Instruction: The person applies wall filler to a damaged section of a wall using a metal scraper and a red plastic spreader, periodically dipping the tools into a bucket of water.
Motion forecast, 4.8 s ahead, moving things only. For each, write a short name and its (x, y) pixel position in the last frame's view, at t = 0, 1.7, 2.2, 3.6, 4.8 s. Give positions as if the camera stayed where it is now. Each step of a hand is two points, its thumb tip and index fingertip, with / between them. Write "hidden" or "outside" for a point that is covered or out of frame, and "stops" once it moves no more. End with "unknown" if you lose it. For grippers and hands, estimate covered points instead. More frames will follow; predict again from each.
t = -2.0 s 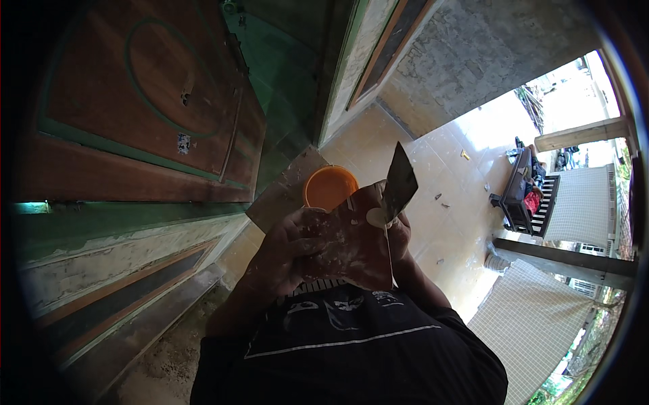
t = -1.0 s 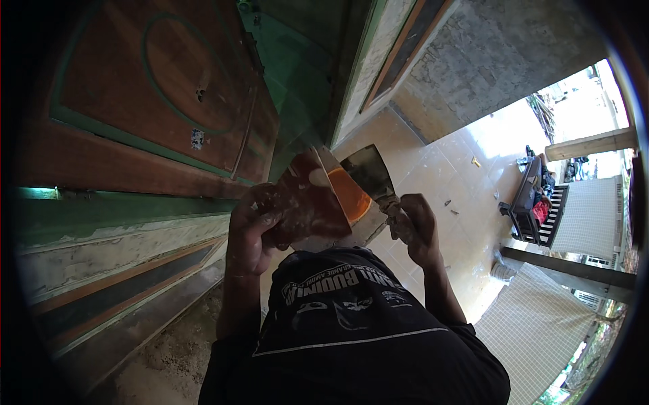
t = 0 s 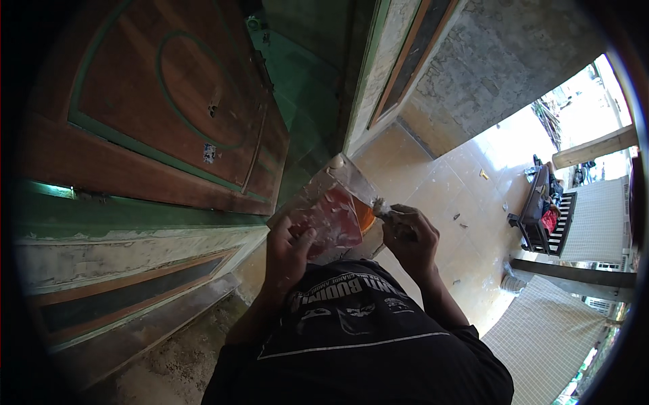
red plastic spreader: (327, 221) (317, 246) (300, 213) (319, 202) (299, 239)
metal scraper: (360, 188) (351, 217) (382, 204) (369, 220) (359, 221)
left hand: (311, 230)/(310, 213) (297, 235)/(305, 214) (276, 226)/(272, 203) (294, 237)/(311, 219) (275, 233)/(284, 219)
right hand: (387, 226)/(395, 217) (380, 224)/(385, 214) (405, 233)/(403, 229) (406, 235)/(406, 242) (392, 223)/(394, 220)

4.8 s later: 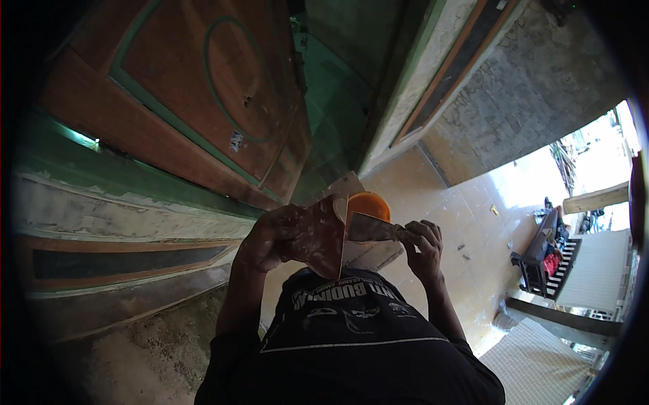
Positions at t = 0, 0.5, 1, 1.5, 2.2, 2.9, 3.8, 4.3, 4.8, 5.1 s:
red plastic spreader: (317, 235) (94, 183) hidden hidden hidden hidden hidden hidden hidden hidden
metal scraper: (375, 230) (371, 200) (360, 180) (352, 182) (362, 168) (363, 166) (376, 158) (380, 163) (389, 163) (386, 160)
left hand: (297, 224)/(306, 213) (74, 203)/(81, 184) unknown
right hand: (405, 237)/(408, 234) (391, 218)/(394, 210) (376, 198)/(380, 194) (370, 197)/(374, 193) (372, 191)/(376, 185) (377, 188)/(381, 183) (388, 185)/(392, 183) (391, 187)/(396, 181) stops

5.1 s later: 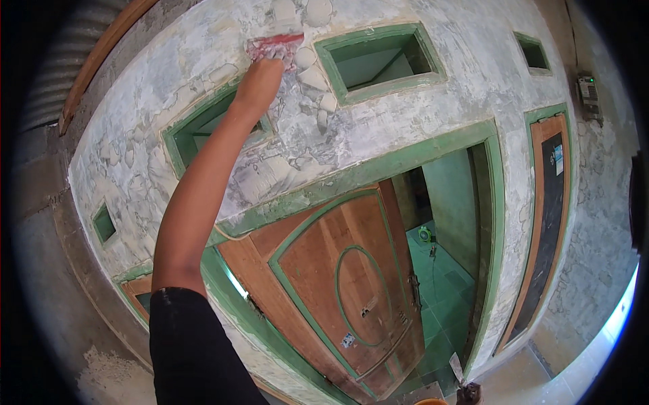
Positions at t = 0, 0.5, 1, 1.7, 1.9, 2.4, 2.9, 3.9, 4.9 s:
red plastic spreader: (275, 48) (258, 15) (286, 185) (356, 323) (358, 333) (334, 359) (234, 153) (240, 41) (323, 293)
metal scraper: (457, 371) (457, 375) (462, 378) (404, 341) (407, 340) (390, 349) (435, 367) (461, 355) (416, 347)
left hand: (267, 74)/(274, 67) (256, 33)/(258, 34) (265, 188)/(268, 169) (323, 336)/(326, 317) (322, 346)/(329, 333) (314, 343)/(325, 332) (215, 174)/(223, 163) (247, 61)/(256, 38) (291, 307)/(293, 286)
right hand: (460, 392)/(464, 390) (457, 396)/(464, 391) (462, 389)/(465, 389) (420, 374)/(421, 376) (421, 374)/(422, 377) (412, 371)/(419, 365) (445, 388)/(451, 383) (464, 378)/(470, 375) (426, 375)/(428, 376)

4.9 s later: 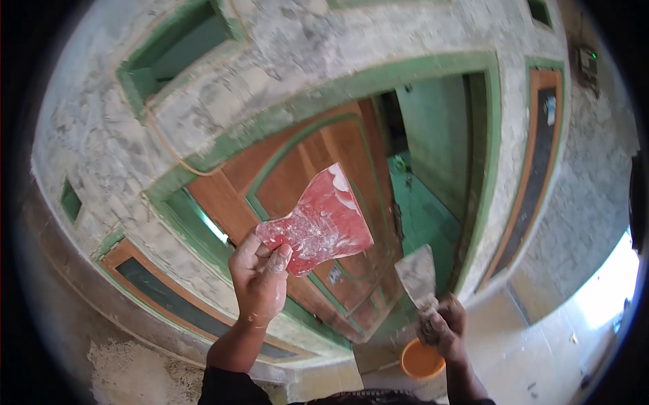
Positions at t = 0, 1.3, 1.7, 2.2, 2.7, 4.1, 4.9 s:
red plastic spreader: (319, 225) (337, 348) (335, 365) (343, 363) (342, 357) (347, 354) (350, 357)
metal scraper: (420, 283) (422, 355) (440, 352) (446, 348) (420, 359) (418, 358) (441, 365)
left hand: (283, 247)/(282, 221) (324, 352)/(328, 346) (320, 368)/(324, 361) (328, 367)/(330, 362) (327, 362)/(328, 357) (331, 358)/(332, 351) (334, 361)/(336, 354)
right hand: (435, 314)/(434, 316) (423, 363)/(428, 360) (430, 359)/(436, 356) (448, 352)/(451, 352) (423, 365)/(425, 359) (418, 358)/(429, 358) (450, 370)/(453, 371)

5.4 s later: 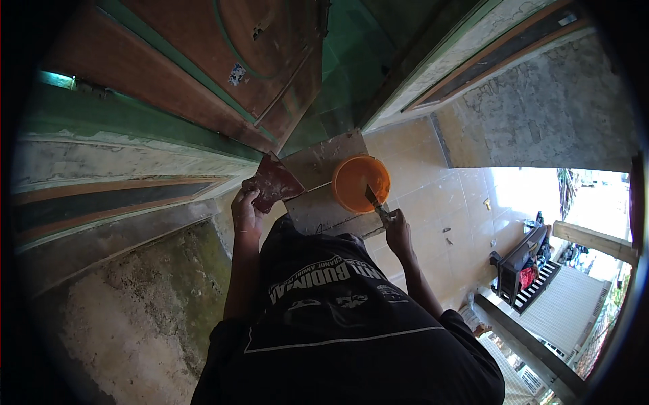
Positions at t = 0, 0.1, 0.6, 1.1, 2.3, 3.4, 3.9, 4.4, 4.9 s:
red plastic spreader: (274, 182) (276, 180) (281, 168) (286, 165) (292, 165) (290, 172) (290, 173) (303, 177) (320, 185)
left hand: (256, 189)/(257, 179) (258, 187)/(258, 176) (262, 174)/(263, 164) (266, 167)/(268, 159) (274, 165)/(277, 155) (274, 171)/(276, 163) (277, 172)/(277, 165) (292, 176)/(293, 171) (311, 179)/(312, 175)
right hand: (386, 218)/(392, 216) (387, 217)/(391, 218) (381, 221)/(384, 226) (379, 223)/(377, 230) (378, 228)/(376, 234) (379, 223)/(378, 230) (371, 226)/(376, 225) (374, 216)/(376, 222) (375, 218)/(376, 217)

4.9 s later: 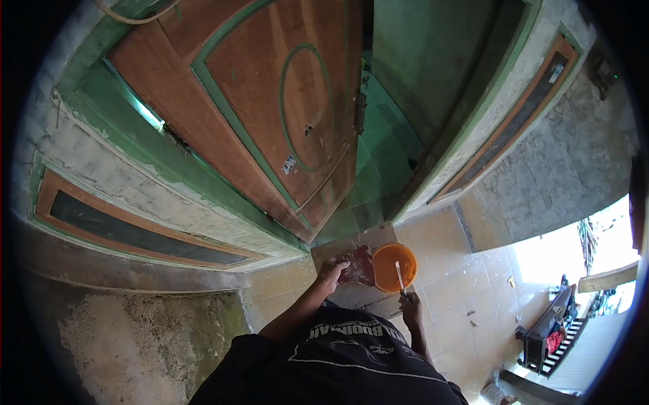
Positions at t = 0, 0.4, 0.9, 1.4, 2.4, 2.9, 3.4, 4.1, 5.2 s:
red plastic spreader: (356, 267) (366, 275) (372, 275) (368, 274) (362, 271) (354, 264) (356, 240) (370, 258) (338, 265)
metal scraper: (400, 277) (400, 274) (393, 281) (397, 291) (382, 283) (386, 292) (389, 272) (397, 264) (383, 263)
left hand: (348, 262)/(349, 259) (360, 266)/(363, 263) (369, 259)/(372, 256) (359, 258)/(363, 255) (359, 255)/(366, 251) (343, 250)/(350, 247) (340, 243)/(339, 234) (356, 266)/(359, 257) (320, 253)/(324, 251)
right hand: (402, 296)/(403, 296) (406, 290)/(412, 282) (408, 296)/(412, 286) (414, 301)/(417, 290) (405, 294)/(398, 291) (409, 300)/(404, 298) (405, 291)/(401, 292) (414, 281)/(406, 287) (408, 275)/(413, 269)

